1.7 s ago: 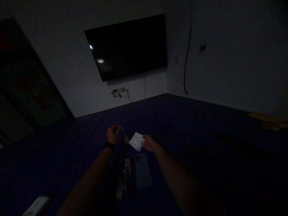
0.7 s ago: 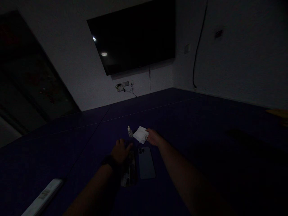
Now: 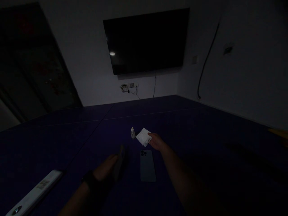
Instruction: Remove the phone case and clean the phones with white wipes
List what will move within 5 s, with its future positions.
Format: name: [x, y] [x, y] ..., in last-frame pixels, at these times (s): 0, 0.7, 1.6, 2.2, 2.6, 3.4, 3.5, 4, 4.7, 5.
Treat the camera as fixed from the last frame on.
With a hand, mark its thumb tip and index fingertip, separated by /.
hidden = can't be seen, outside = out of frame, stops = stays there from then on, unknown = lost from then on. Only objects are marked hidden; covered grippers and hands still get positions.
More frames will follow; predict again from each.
white wipe: [144, 137] [144, 137] [127, 153] [124, 151] [124, 152] [127, 149] [125, 153] [124, 156] [127, 154] [128, 154]
phone case: [119, 163] [118, 164] [113, 168] [113, 168] [113, 168] [122, 163] [121, 164] stops
left hand: [122, 157]/[126, 160] [116, 155]/[119, 160] [119, 151]/[122, 154] [120, 155]/[119, 150] [119, 154]/[118, 155] [119, 181]/[119, 160] [118, 182]/[120, 159] [117, 181]/[116, 162] stops
right hand: [147, 134]/[146, 132] [146, 135]/[145, 134] [126, 145]/[127, 145] [124, 154]/[125, 146] [124, 152]/[128, 149] [132, 153]/[124, 149] [131, 158]/[122, 156] [129, 162]/[122, 161] [129, 160]/[126, 160] [129, 160]/[125, 160]

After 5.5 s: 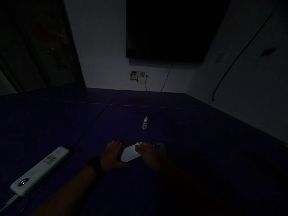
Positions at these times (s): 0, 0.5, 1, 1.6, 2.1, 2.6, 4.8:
white wipe: [138, 145] [140, 148] [141, 149] [132, 149] [126, 148] [144, 150] [132, 148]
left hand: [128, 167]/[126, 150] [125, 168]/[127, 150] [124, 170]/[124, 148] [120, 167]/[123, 147] [121, 167]/[124, 146] [121, 167]/[125, 147] [122, 164]/[125, 145]
right hand: [140, 152]/[134, 151] [143, 152]/[138, 153] [144, 154]/[137, 156] [140, 154]/[129, 154] [135, 153]/[125, 155] [151, 152]/[142, 155] [139, 151]/[131, 153]

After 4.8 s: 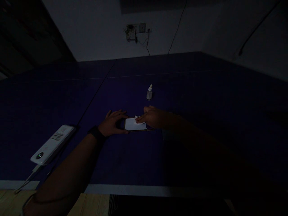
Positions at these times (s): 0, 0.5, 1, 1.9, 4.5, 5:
white wipe: [137, 120] [133, 120] [151, 120] hidden [131, 125] [135, 125]
right hand: [145, 122]/[137, 124] [140, 123]/[132, 125] [156, 119]/[152, 123] unknown

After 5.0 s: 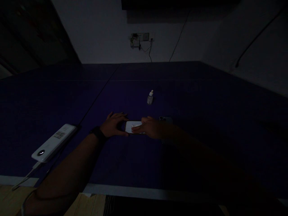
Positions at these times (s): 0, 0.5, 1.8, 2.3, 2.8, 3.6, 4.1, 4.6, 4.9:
white wipe: [135, 128] hidden [129, 123] [130, 126] [131, 126] [129, 123] [134, 125] [132, 123] [134, 125]

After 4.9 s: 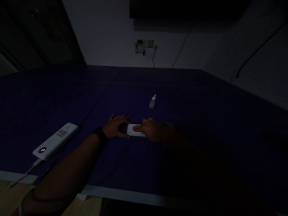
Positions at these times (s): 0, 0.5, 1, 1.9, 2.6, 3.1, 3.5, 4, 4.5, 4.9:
white wipe: [135, 128] [138, 126] [144, 129] [145, 128] [151, 128] [147, 132] [148, 132] [141, 130] [145, 130] [142, 132]
right hand: [142, 131]/[134, 130] [143, 130]/[136, 129] [146, 131]/[140, 131] [153, 130]/[144, 131] [156, 130]/[154, 132] [154, 134]/[144, 136] [154, 134]/[145, 136] [149, 133]/[140, 133] [149, 132]/[141, 133] [146, 134]/[139, 135]

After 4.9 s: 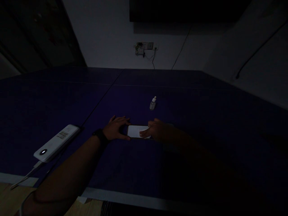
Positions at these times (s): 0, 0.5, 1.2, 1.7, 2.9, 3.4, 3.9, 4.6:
white wipe: [143, 134] [139, 134] [138, 131] [134, 133] [130, 132] [131, 130] [134, 132] [137, 134]
right hand: [147, 135]/[139, 136] [145, 135]/[136, 137] [142, 134]/[133, 134] [139, 136]/[131, 138] [138, 136]/[129, 137] [138, 134]/[130, 134] unknown

